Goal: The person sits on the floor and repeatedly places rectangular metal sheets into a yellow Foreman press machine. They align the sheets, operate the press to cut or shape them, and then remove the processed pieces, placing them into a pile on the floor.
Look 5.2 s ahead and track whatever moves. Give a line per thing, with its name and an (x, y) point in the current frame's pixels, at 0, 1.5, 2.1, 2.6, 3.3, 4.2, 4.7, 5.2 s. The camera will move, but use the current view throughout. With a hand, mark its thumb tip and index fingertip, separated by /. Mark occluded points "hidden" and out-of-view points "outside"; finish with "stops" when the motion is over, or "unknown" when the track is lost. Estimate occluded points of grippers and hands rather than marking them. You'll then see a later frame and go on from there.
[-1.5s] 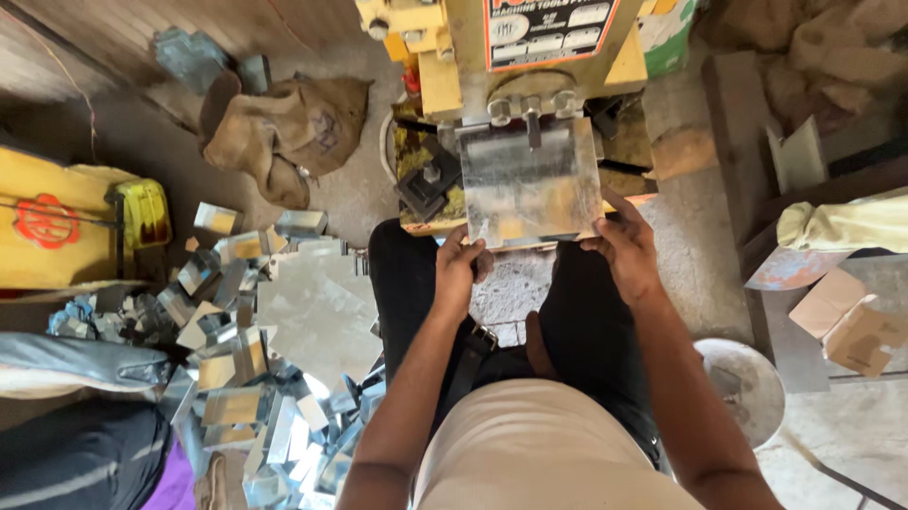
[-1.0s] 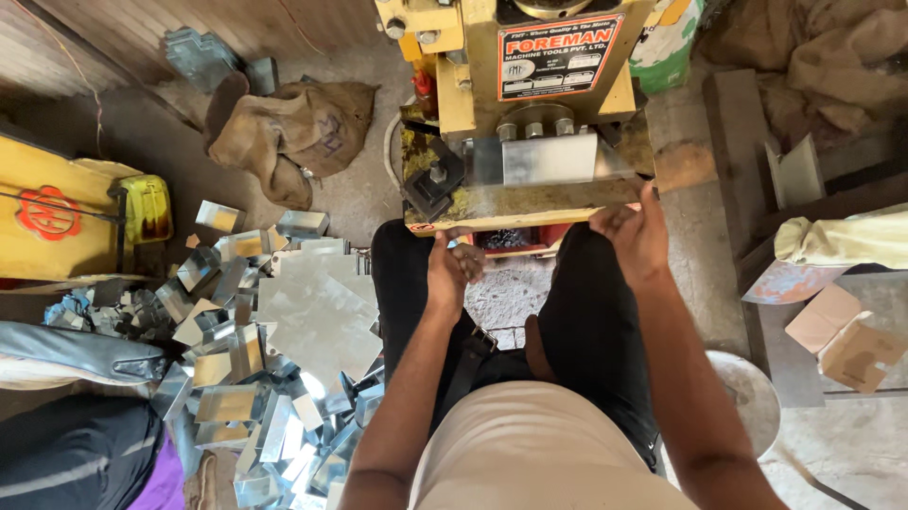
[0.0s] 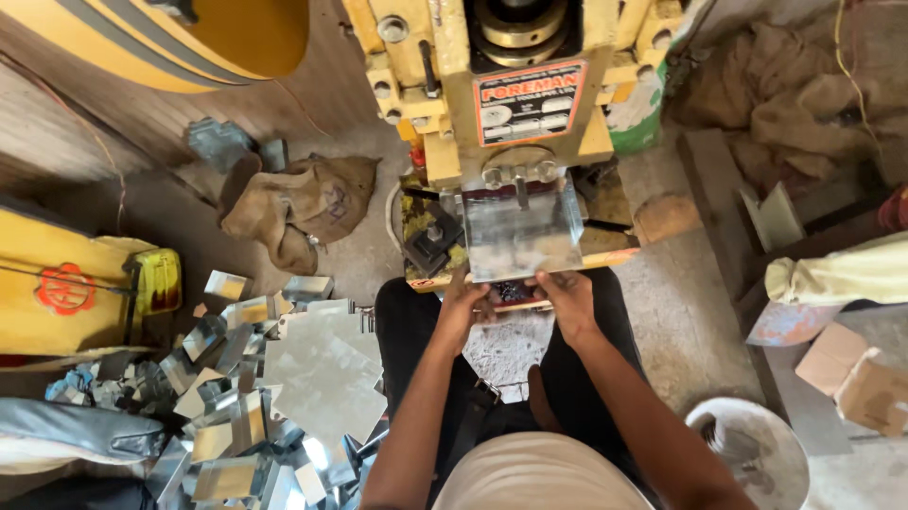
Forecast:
notched metal sheet: (522, 231) (519, 220) (527, 217) (513, 227) (369, 358) hidden hidden hidden
notched metal sheet: (325, 374) (325, 374) (325, 374) (325, 374) (325, 374) (388, 320) (517, 260) (516, 251)
left hand: (484, 288)/(472, 264) (484, 264)/(463, 234) (485, 252)/(458, 237) (484, 278)/(458, 243) (323, 408)/(302, 427) (329, 352)/(340, 358) (473, 289)/(478, 282) (451, 272)/(467, 278)
right hand: (539, 274)/(535, 274) (553, 252)/(578, 218) (560, 243)/(583, 216) (599, 231)/(574, 224) (385, 341)/(389, 317) (494, 361)/(481, 321) (575, 283)/(567, 265) (590, 256)/(577, 248)

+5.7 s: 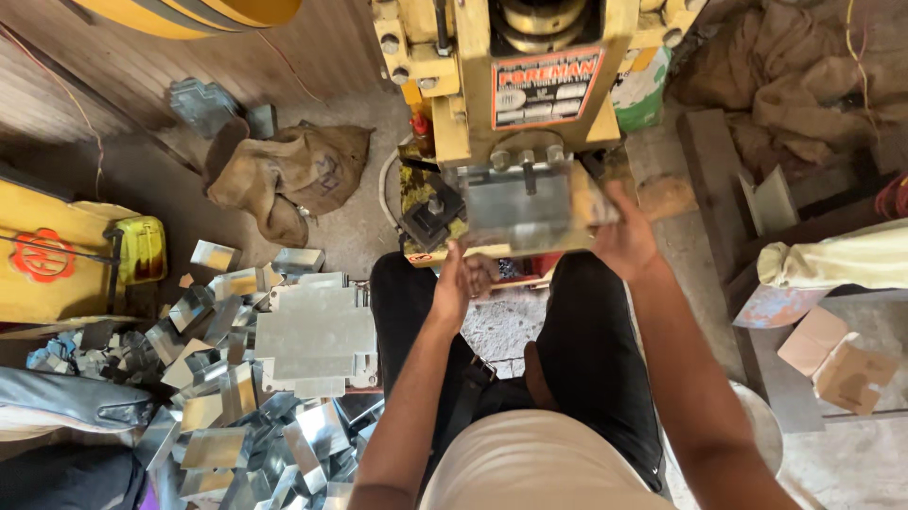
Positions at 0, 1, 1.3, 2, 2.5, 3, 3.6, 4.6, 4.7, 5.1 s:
notched metal sheet: (528, 207) (525, 217) (522, 216) (527, 207) (525, 209) (526, 209) (552, 231) (514, 201) (515, 193) (529, 187)
left hand: (444, 245)/(483, 240) (475, 271)/(479, 268) (470, 265)/(479, 254) (461, 242)/(508, 270) (483, 240)/(479, 226) (501, 299)/(523, 288) (535, 259)/(536, 278) (477, 238)/(455, 213) (478, 233)/(455, 210) (501, 222)/(458, 186)
right hand: (622, 195)/(593, 195) (588, 256)/(592, 223) (593, 243)/(587, 221) (584, 197)/(566, 193) (546, 254)/(535, 251) (545, 248)/(539, 248) (618, 235)/(568, 236) (547, 229)/(569, 193) (548, 223)/(571, 188) (554, 209)/(583, 169)

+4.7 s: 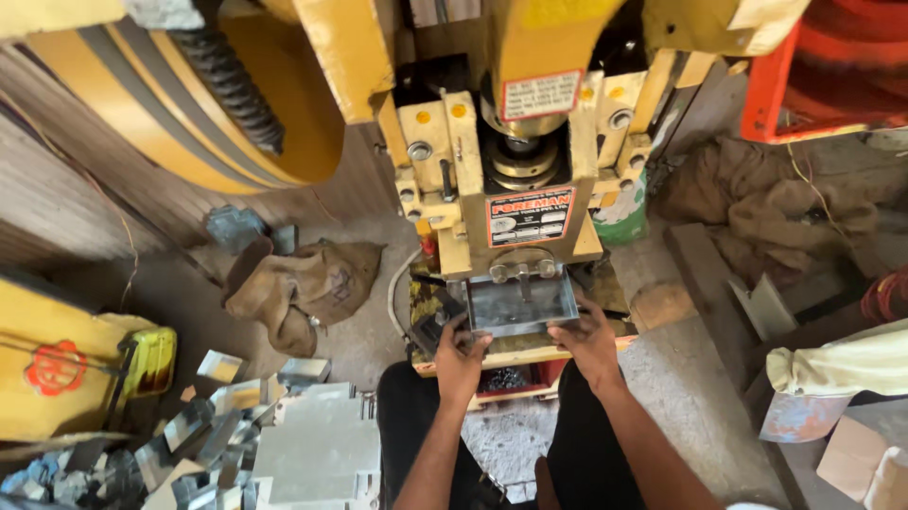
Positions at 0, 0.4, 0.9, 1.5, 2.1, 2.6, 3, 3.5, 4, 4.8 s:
notched metal sheet: (522, 303) (534, 298) (545, 360) hidden hidden hidden hidden hidden hidden hidden
notched metal sheet: (318, 450) (318, 450) (318, 450) (318, 450) (318, 450) (327, 451) (312, 436) (472, 401) (531, 349) (541, 312)
left hand: (489, 339)/(467, 318) (510, 329)/(470, 296) (507, 440)/(498, 414) (411, 388)/(408, 379) (359, 446)/(333, 430) (334, 497)/(331, 508) (309, 451)/(310, 464) (418, 422)/(416, 410) (485, 389)/(490, 377) (451, 362)/(481, 365)
right hand: (553, 331)/(573, 299) (558, 318)/(582, 283) (594, 350)/(593, 334) (440, 468)/(422, 477) (539, 413)/(522, 418) (510, 408)/(495, 413) (525, 412)/(509, 417) (572, 420)/(538, 411) (578, 385)/(589, 345) (637, 330)/(602, 325)

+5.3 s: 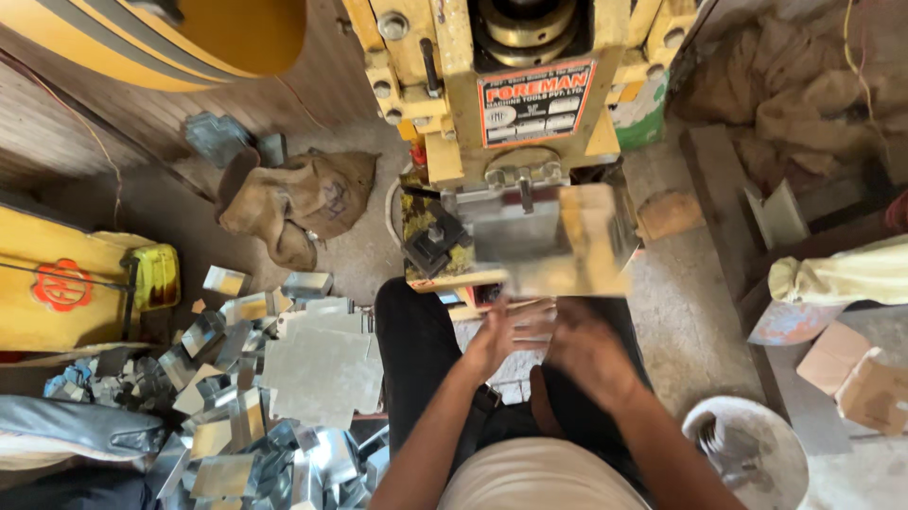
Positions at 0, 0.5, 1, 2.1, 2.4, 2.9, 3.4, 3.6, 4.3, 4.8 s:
notched metal sheet: (550, 244) (543, 243) (523, 247) (530, 228) (521, 244) (516, 244) (522, 245) (525, 226) (521, 324) (520, 240)
left hand: (489, 308)/(513, 277) (486, 278)/(493, 282) (472, 297)/(477, 309) (434, 294)/(471, 291) (457, 290)/(496, 293) (481, 282)/(479, 265) (511, 336)/(525, 329) (520, 279)/(522, 281) (465, 333)/(480, 336) (479, 295)/(463, 262)
right hand: (564, 330)/(549, 310) (616, 270)/(628, 242) (586, 278)/(589, 251) (630, 237)/(593, 239) (582, 239)/(570, 233) (541, 282)/(535, 280) (547, 281)/(542, 282) (565, 276)/(554, 273) (563, 276)/(531, 244) (570, 264)/(583, 243)

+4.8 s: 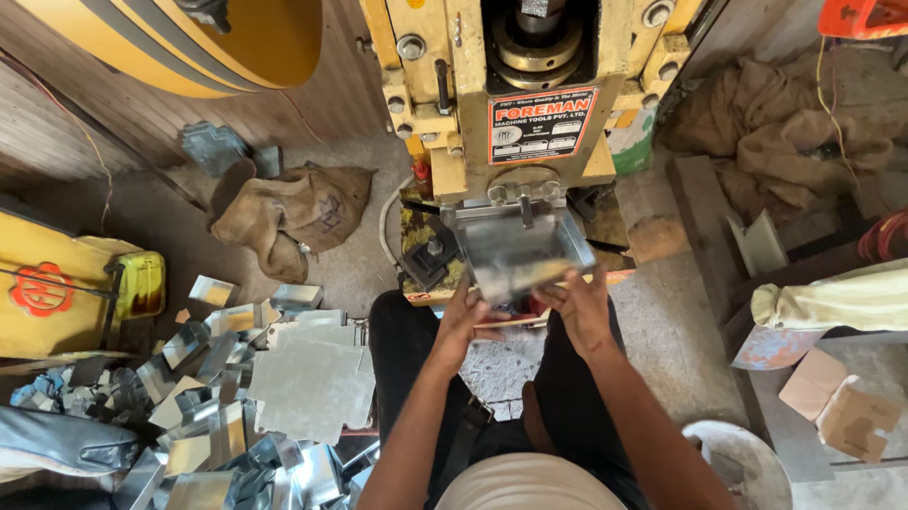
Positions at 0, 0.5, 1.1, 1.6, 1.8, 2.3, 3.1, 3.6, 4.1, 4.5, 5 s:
notched metal sheet: (525, 251) (521, 234) (538, 227) (512, 290) (440, 329) hidden hidden hidden hidden hidden hidden
notched metal sheet: (312, 381) (312, 381) (312, 381) (312, 381) (312, 381) (312, 381) (302, 346) (535, 283) (526, 267) (529, 268) (546, 265)
left hand: (483, 303)/(467, 270) (478, 270)/(464, 246) (491, 269)/(468, 232) (461, 366)/(458, 346) (405, 382)/(404, 364) (326, 389)/(295, 387) (288, 367)/(272, 365) (487, 305)/(485, 294) (470, 295)/(481, 297) (445, 285)/(476, 293) (460, 319)/(487, 299)
right hand: (572, 277)/(584, 258) (553, 264)/(579, 231) (576, 249)/(585, 218) (565, 285)/(566, 266) (490, 324)/(484, 301) (405, 420)/(393, 420) (505, 354)/(492, 329) (585, 326)/(574, 303) (584, 289)/(588, 259) (633, 266)/(588, 255) (587, 292)/(578, 272)

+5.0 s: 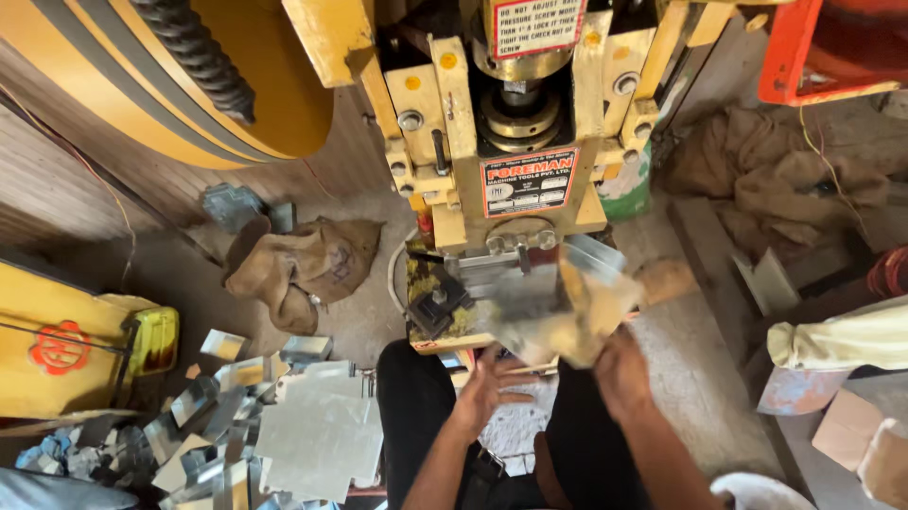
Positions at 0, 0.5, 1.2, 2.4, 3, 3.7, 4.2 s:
notched metal sheet: (560, 305) (550, 317) (535, 307) (539, 298) (532, 284) (558, 334) (541, 272)
left hand: (478, 360)/(504, 339) (506, 353)/(509, 344) (472, 331)/(491, 337) (505, 335)/(497, 309) (543, 343)/(536, 332) (448, 330)/(500, 329) (505, 311)/(492, 293)
right hand: (603, 330)/(593, 310) (617, 343)/(628, 317) (610, 313)/(595, 305) (555, 331)/(550, 331) (582, 331)/(562, 334) (619, 307)/(602, 293) (572, 308)/(595, 266)

